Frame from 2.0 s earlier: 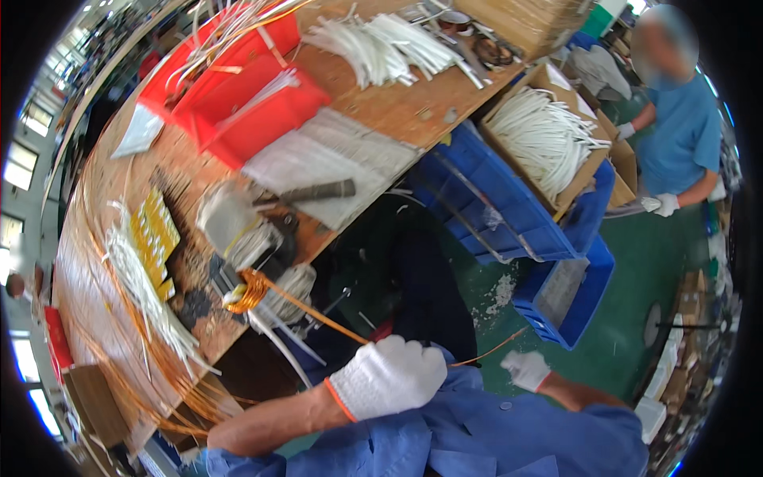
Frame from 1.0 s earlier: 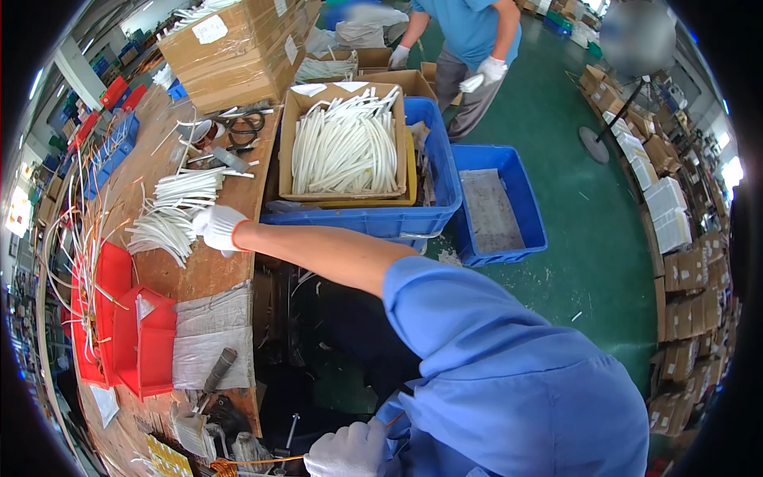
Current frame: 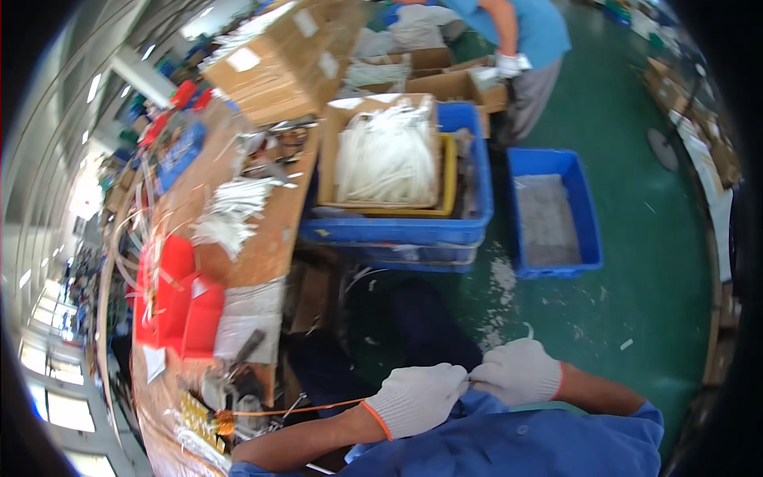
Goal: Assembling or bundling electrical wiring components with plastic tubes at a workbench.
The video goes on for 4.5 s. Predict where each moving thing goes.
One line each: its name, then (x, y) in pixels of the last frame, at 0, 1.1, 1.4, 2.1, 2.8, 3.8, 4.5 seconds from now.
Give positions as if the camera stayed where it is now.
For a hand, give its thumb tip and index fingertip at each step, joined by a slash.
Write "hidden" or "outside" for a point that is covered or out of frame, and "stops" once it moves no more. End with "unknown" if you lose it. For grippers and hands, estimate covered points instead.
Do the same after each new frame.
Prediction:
copper wire lead: (346, 403) (498, 351) stops
white sleeve tube: (528, 332) (515, 346) (511, 346) (510, 348) (535, 347) (509, 348) (505, 350)
left hand: (464, 388)/(455, 384) (484, 358)/(480, 362) (485, 357)/(479, 359) (489, 358)/(488, 353) stops
right hand: (476, 388)/(484, 378) (507, 360)/(507, 343) (503, 359)/(504, 345) (502, 362)/(500, 349) (513, 354)/(509, 340) (509, 356)/(508, 345) (500, 361)/(499, 349)

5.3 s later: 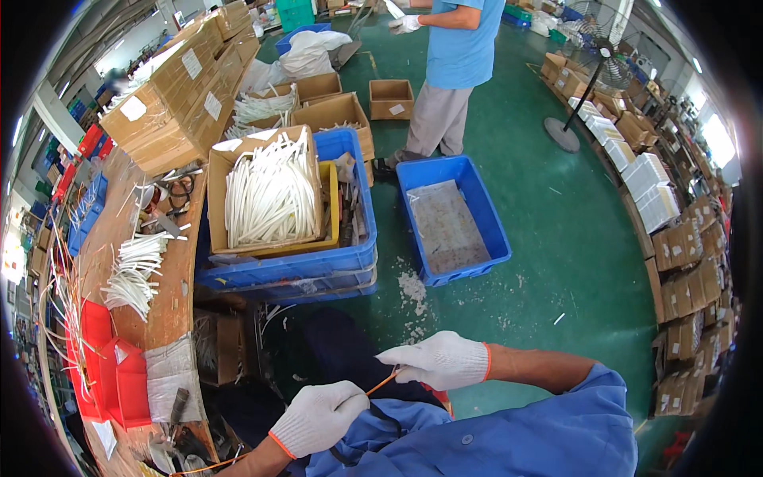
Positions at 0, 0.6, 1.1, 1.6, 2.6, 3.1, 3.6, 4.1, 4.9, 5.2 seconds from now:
copper wire lead: (379, 385) (372, 379) (376, 406) (375, 395) (386, 407) (280, 451) (286, 446) (350, 413) (261, 450) (318, 342)
white sleeve tube: (402, 368) (467, 345) (450, 371) (431, 397) (412, 397) (420, 382) (429, 374) (457, 378) (379, 366) (316, 377)
left hand: (362, 403)/(363, 405) (361, 400)/(360, 402) (370, 411)/(368, 412) (367, 407)/(366, 408) (378, 414)/(378, 414) (383, 407)/(382, 411) (383, 403)/(384, 406) (329, 427)/(330, 427) (238, 469)/(237, 464) (222, 458)/(222, 455)
right hand: (401, 383)/(385, 361) (394, 367)/(401, 353) (383, 409)/(386, 399) (392, 388)/(368, 389) (406, 408)/(402, 406) (406, 399)/(408, 393) (411, 394)/(403, 392) (397, 389)/(397, 387) (298, 437)/(297, 434) (248, 444)/(255, 436)

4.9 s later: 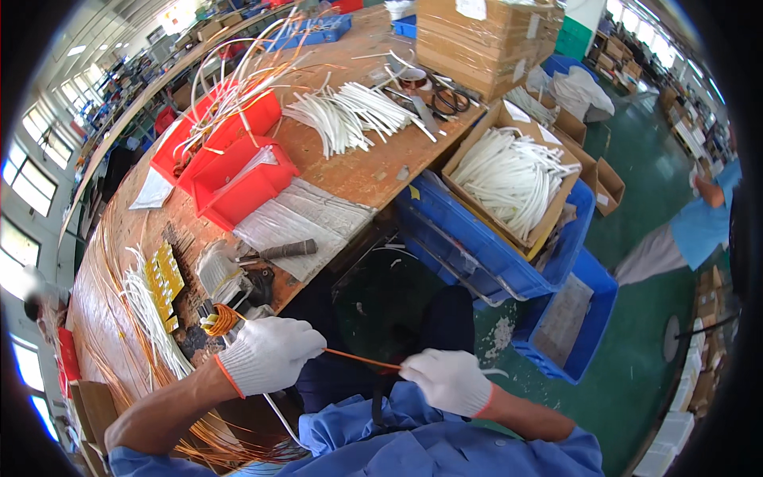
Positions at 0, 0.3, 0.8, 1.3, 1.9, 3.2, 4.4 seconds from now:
copper coil on core with yellow board: (221, 320) (221, 320) (221, 320) (221, 320) (221, 320) hidden (233, 305)
copper wire lead: (358, 358) (505, 323) (292, 323) (459, 401) (419, 441) hidden hidden
white sleeve tube: (486, 372) (430, 335) (446, 374) (392, 355) (344, 395) (362, 248) (362, 248)
left hand: (313, 355)/(316, 349) (313, 334)/(317, 332) (376, 369)/(386, 351) (343, 371)/(314, 359) (299, 378)/(267, 378) (222, 328)/(207, 294) (248, 331)/(224, 297)
right hand: (403, 375)/(405, 372) (358, 345)/(370, 344) (507, 392)/(509, 397) (504, 411)/(507, 409) (490, 455)/(492, 450) (273, 284)/(283, 277) (241, 336)/(247, 340)

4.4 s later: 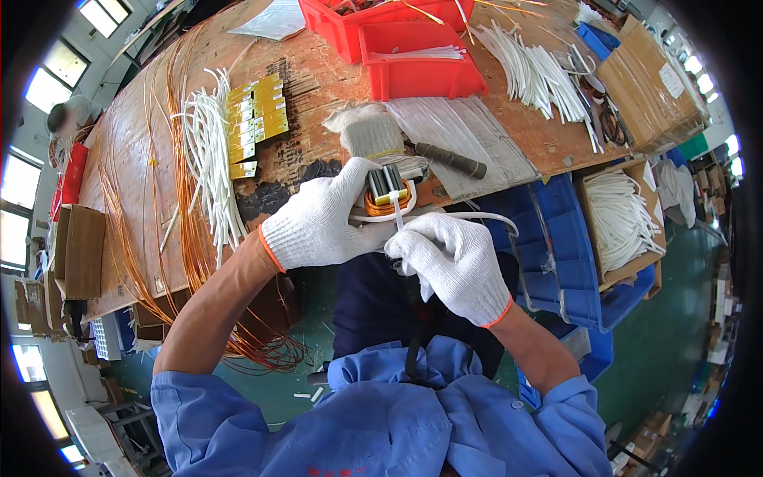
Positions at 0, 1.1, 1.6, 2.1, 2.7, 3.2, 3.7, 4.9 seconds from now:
copper coil on core with yellow board: (386, 193) (388, 189) (387, 188) (366, 185) (396, 192) (396, 176) (331, 192) outside
white sleeve tube: (471, 216) (471, 216) (471, 216) (471, 216) (419, 218) (433, 233) (367, 242) hidden
white zip tie: (398, 217) (399, 231) (395, 219) (406, 150) (396, 263) (392, 270) (321, 341) hidden
left hand: (385, 232)/(370, 176) (382, 227)/(368, 180) (384, 226)/(366, 181) (382, 224)/(359, 182) (411, 199)/(366, 193) (409, 209)/(379, 187) (361, 222)/(350, 166) (205, 228)/(200, 216)
right hand: (399, 241)/(396, 248) (410, 251)/(404, 261) (400, 247)/(387, 247) (408, 179)/(391, 233) (446, 246)/(449, 232) (446, 257)/(459, 249) (345, 306)/(331, 305) outside

